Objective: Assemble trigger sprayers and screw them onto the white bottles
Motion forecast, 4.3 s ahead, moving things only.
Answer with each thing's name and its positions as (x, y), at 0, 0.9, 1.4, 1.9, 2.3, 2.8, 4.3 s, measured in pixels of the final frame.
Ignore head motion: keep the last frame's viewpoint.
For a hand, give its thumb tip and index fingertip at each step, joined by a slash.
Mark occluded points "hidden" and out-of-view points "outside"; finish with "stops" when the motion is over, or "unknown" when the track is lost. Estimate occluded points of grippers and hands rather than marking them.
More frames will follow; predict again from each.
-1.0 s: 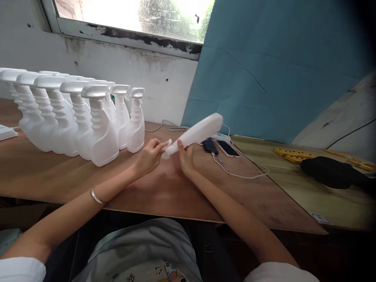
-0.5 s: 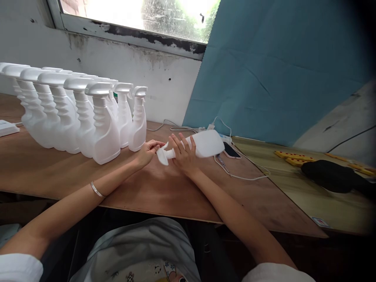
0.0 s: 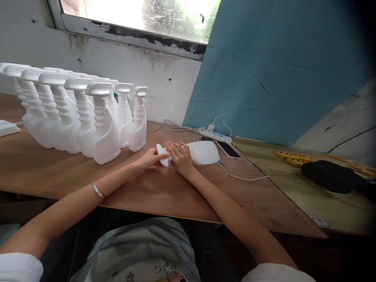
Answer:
white plastic bottle: (200, 153) (198, 153) (197, 152) (173, 145) (162, 138) (154, 132) (148, 127)
white trigger sprayer head: (163, 155) (165, 156) (169, 151) (187, 106) (174, 103) (162, 98) (155, 96)
left hand: (171, 155)/(167, 157) (171, 162)/(166, 158) (162, 144)/(167, 150) (167, 153)/(164, 136) (164, 148)/(158, 131) (155, 142)/(149, 130) (148, 141)/(135, 125)
right hand: (170, 153)/(165, 144) (170, 153)/(169, 145) (172, 150)/(173, 142) (176, 115)/(184, 108) (159, 133)/(170, 124) (151, 138)/(163, 132) (141, 149)/(156, 133)

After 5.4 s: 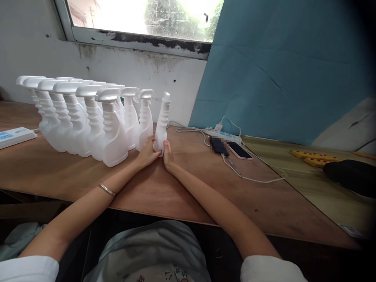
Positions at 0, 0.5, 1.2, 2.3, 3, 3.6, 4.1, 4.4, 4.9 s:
white plastic bottle: (160, 132) (175, 140) (173, 141) (175, 142) (177, 144) (180, 148) (182, 152) (185, 153) (174, 150)
white trigger sprayer head: (166, 99) (181, 102) (177, 102) (179, 100) (183, 103) (190, 107) (187, 107) (185, 106) (181, 104)
left hand: (161, 151)/(156, 134) (167, 159)/(166, 148) (168, 160)/(169, 150) (171, 169)/(167, 158) (172, 164)/(171, 159) (168, 161)/(169, 159) (170, 155)/(169, 156) (172, 165)/(178, 154) (176, 168)/(171, 137)
right hand: (165, 140)/(163, 137) (173, 154)/(176, 145) (175, 155)/(180, 146) (179, 110)/(170, 98) (185, 108)/(179, 99) (179, 114)/(182, 104) (180, 110)/(187, 106) (182, 112)/(188, 104) (181, 106)/(184, 100)

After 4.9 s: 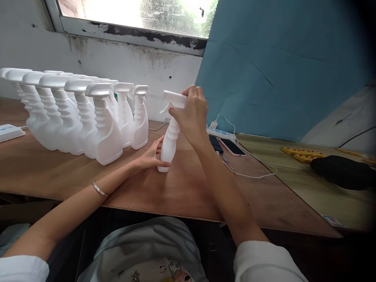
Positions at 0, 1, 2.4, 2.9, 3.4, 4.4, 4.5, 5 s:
white plastic bottle: (169, 147) (171, 148) (166, 147) (169, 151) (166, 153) (169, 157) (170, 156) (177, 127)
white trigger sprayer head: (176, 100) (190, 96) (279, 60) (254, 68) (233, 75) (190, 131) (192, 131) (204, 126)
thin white dip tube: hidden hidden (215, 94) (206, 108) (197, 120) (187, 173) (191, 172) (175, 129)
left hand: (171, 165)/(166, 134) (161, 145)/(168, 145) (158, 139)/(167, 149) (162, 142)/(167, 149) (162, 145)/(165, 149) (165, 150)/(169, 149) (163, 146)/(167, 149) (157, 144)/(159, 148)
right hand: (175, 102)/(179, 96) (186, 106)/(191, 101) (266, 68)/(269, 71) unknown

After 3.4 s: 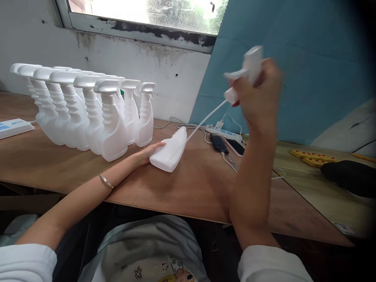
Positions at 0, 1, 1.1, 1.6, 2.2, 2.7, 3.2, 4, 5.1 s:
white plastic bottle: (170, 152) (174, 156) (175, 155) (182, 125) (165, 120) stops
white trigger sprayer head: (247, 72) (197, 130) (198, 130) (210, 125) (184, 119) (182, 122) (195, 141) (171, 152) (172, 162)
thin white dip tube: (206, 119) (191, 172) (196, 172) (180, 128) (168, 92) (182, 101) (200, 113) (153, 114) (203, 109)
left hand: (167, 143)/(170, 147) (170, 148)/(174, 148) (168, 145)/(172, 147) (162, 142)/(163, 146) (163, 144)/(165, 147) (164, 146)/(166, 148) (169, 154)/(168, 151) (177, 155)/(174, 160) (175, 169)/(176, 165)
right hand: (220, 83)/(226, 89) (190, 137)/(195, 135) (193, 135)/(196, 133) (206, 123)/(208, 123) (184, 114)/(183, 116) (185, 117)/(183, 121) (197, 137)/(196, 139) (175, 149)/(177, 142) (179, 145)/(175, 150)

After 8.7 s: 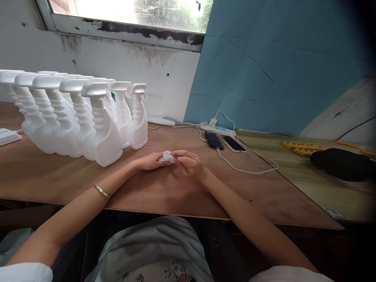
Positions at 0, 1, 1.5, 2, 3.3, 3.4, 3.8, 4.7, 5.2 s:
small clear-handled screwdriver: (179, 158) (184, 147) (184, 147) (187, 145) (179, 155) (184, 150) (179, 155) (183, 149) (185, 147)
right hand: (177, 161)/(175, 163) (181, 149)/(186, 139) (180, 149)/(186, 139) (181, 146)/(189, 136) (178, 158)/(175, 156) (180, 152)/(183, 144) (178, 158)/(176, 154) (179, 152)/(185, 142) (180, 147)/(188, 136)

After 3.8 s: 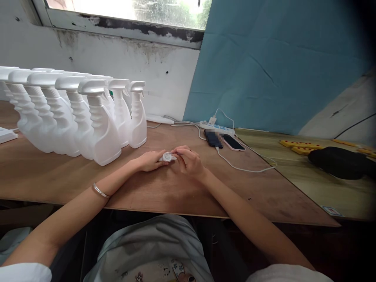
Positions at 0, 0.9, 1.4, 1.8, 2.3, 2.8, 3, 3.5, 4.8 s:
white trigger sprayer head: (168, 157) (170, 157) (169, 159) (168, 159) (166, 159) (163, 145) (164, 146) (166, 148) (179, 154)
small clear-handled screwdriver: (178, 154) (182, 148) (184, 146) (184, 146) (181, 150) (179, 151) (176, 155) (179, 153) (187, 145)
small white ring gasket: hidden hidden (167, 159) (167, 159) (167, 159) (168, 163) (167, 168) (166, 175) (166, 175)
left hand: (169, 163)/(168, 157) (168, 163)/(168, 158) (168, 165)/(166, 159) (169, 164)/(165, 159) (169, 164)/(163, 160) (164, 149)/(158, 148) (165, 150)/(158, 149) (167, 154)/(161, 152) (169, 167)/(167, 156)
right hand: (176, 156)/(175, 152) (178, 151)/(183, 141) (179, 146)/(186, 134) (172, 152)/(187, 133) (168, 157)/(186, 130) (169, 163)/(181, 133) (168, 168)/(174, 138) (173, 152)/(177, 139) (177, 156)/(182, 151)

